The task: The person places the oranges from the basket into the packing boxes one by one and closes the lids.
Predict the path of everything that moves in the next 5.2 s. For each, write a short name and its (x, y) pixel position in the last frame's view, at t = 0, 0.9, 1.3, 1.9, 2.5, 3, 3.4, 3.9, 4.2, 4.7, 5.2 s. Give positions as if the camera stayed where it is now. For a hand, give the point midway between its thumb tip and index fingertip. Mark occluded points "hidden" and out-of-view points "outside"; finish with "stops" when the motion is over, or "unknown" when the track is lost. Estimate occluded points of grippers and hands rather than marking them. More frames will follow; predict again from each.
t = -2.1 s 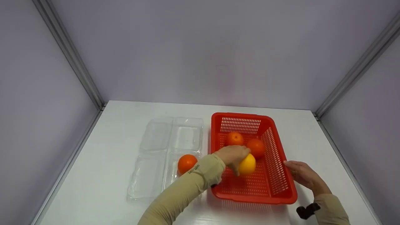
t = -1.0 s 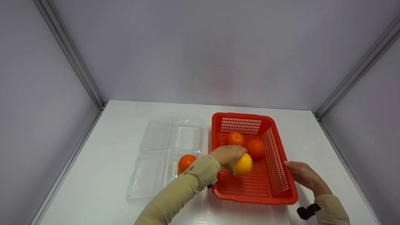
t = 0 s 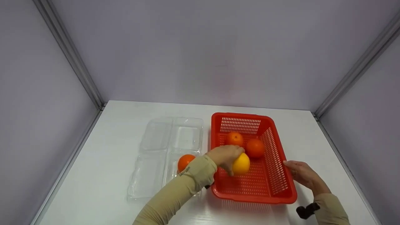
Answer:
yellow-skinned orange: (240, 164) (236, 164) (233, 164) (232, 164) (229, 164) (226, 162) (222, 159) (219, 158) (217, 158) (213, 158) (208, 159)
left hand: (238, 163) (235, 164) (231, 164) (231, 164) (229, 165) (226, 163) (222, 159) (220, 158) (218, 158) (213, 158) (210, 160)

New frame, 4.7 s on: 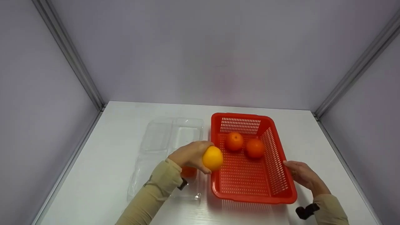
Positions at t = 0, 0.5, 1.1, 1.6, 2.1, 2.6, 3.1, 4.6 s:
yellow-skinned orange: (212, 158) (208, 159) (204, 159) (202, 161) (201, 162) (200, 165) (198, 166) (188, 178)
left hand: (213, 158) (209, 160) (205, 161) (203, 161) (201, 163) (200, 165) (199, 166) (190, 178)

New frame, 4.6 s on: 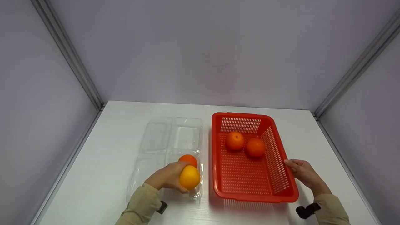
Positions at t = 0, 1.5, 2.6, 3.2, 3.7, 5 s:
yellow-skinned orange: (189, 178) (176, 186) stops
left hand: (191, 178) (178, 186) (178, 186) (179, 187) (182, 187) (178, 183)

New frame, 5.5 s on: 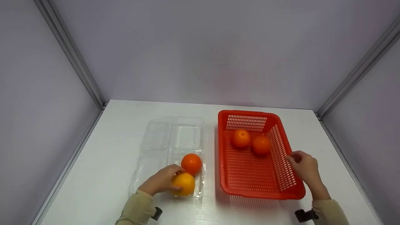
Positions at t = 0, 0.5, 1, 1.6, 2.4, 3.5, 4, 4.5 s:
left hand: (185, 180) (183, 179) (179, 172) (170, 169) (158, 167) (142, 166) (138, 169) (138, 170)
right hand: (287, 156) (267, 158) (252, 159) (238, 164) (224, 168) (207, 174) (200, 181) (199, 185)

